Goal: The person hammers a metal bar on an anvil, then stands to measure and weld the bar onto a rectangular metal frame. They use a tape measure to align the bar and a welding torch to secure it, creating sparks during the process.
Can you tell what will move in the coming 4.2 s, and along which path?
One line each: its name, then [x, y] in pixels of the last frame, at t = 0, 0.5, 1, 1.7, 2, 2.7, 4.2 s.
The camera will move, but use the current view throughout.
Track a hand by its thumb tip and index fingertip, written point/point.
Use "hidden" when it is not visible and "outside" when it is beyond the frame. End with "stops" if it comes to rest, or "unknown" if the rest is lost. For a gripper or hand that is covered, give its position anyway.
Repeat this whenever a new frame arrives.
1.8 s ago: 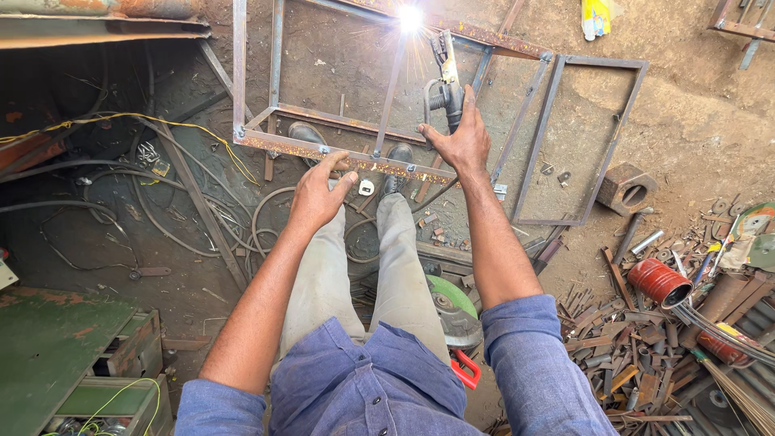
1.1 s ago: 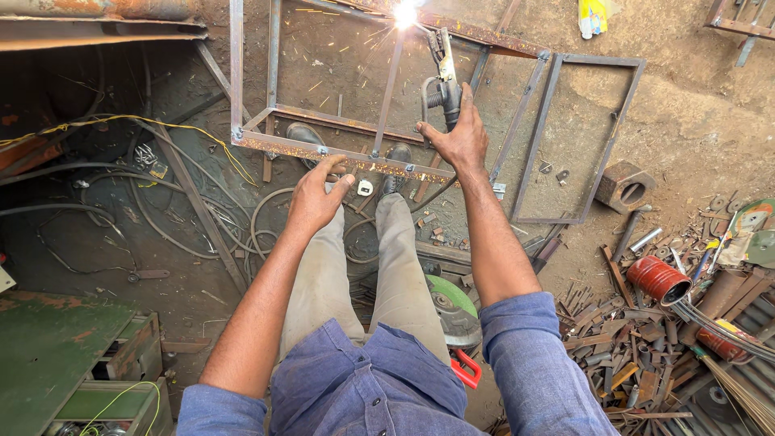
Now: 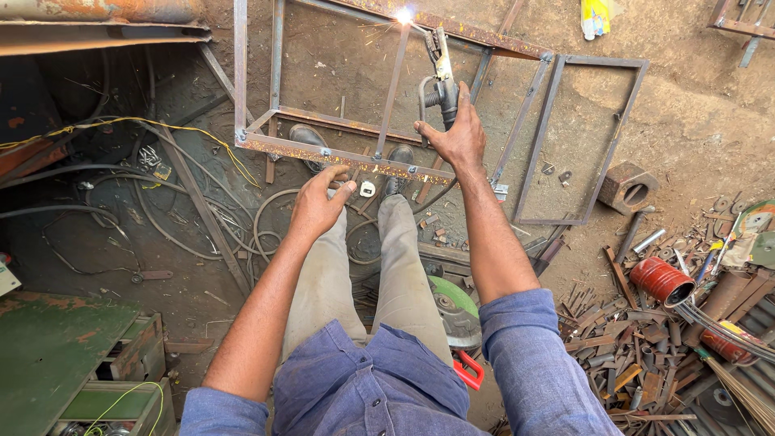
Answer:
welding electrode holder: [444, 80] [446, 78] [457, 91] [467, 294] [459, 296] [455, 261] [415, 177]
box-shaped welded metal frame: [389, 82] [389, 82] [389, 82] [389, 82] [389, 82] [389, 82] [347, 87]
left hand: [352, 186]/[343, 167] [350, 187]/[342, 171] [329, 225]/[321, 211] [267, 334]/[267, 318] [269, 321]/[268, 317] [278, 335]/[279, 335] [260, 112]/[265, 100]
right hand: [418, 127]/[466, 81] [419, 125]/[467, 79] [430, 131]/[474, 94] [451, 300]/[461, 289] [444, 312]/[453, 296] [435, 274]/[449, 264] [459, 155]/[446, 142]

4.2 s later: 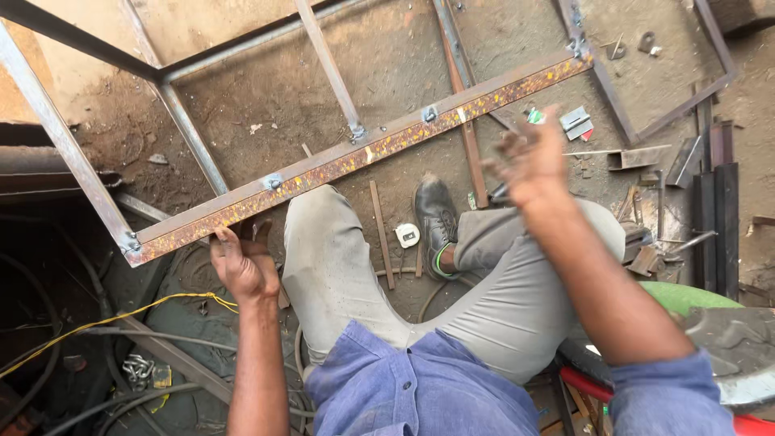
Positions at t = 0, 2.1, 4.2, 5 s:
box-shaped welded metal frame: [321, 79] [372, 28] [392, 13] [397, 91]
left hand: [220, 230]/[223, 211] [358, 159]/[332, 153] [344, 163]/[339, 161] [337, 184]/[328, 164]
right hand: [557, 108]/[513, 115] outside outside [545, 214]/[538, 220]

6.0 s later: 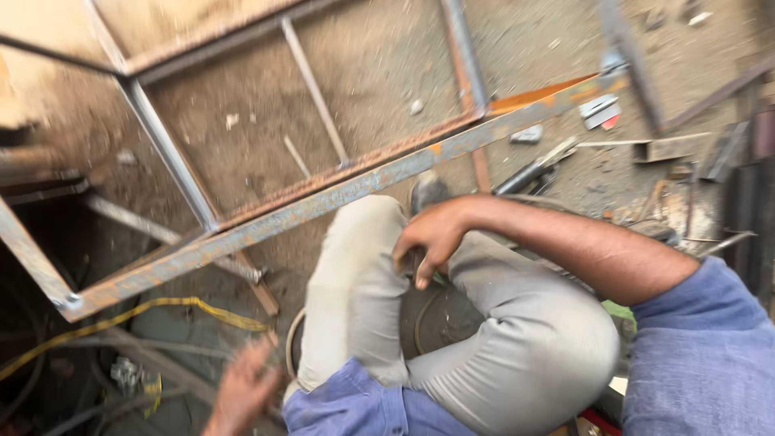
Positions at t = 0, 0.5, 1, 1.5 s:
left hand: [284, 370]/[279, 348] [335, 328]/[341, 304] [332, 292]/[318, 272] [323, 344]/[321, 335]
right hand: [424, 288]/[401, 270] [388, 268]/[371, 238] [319, 230]/[344, 200] [317, 216]/[329, 189]

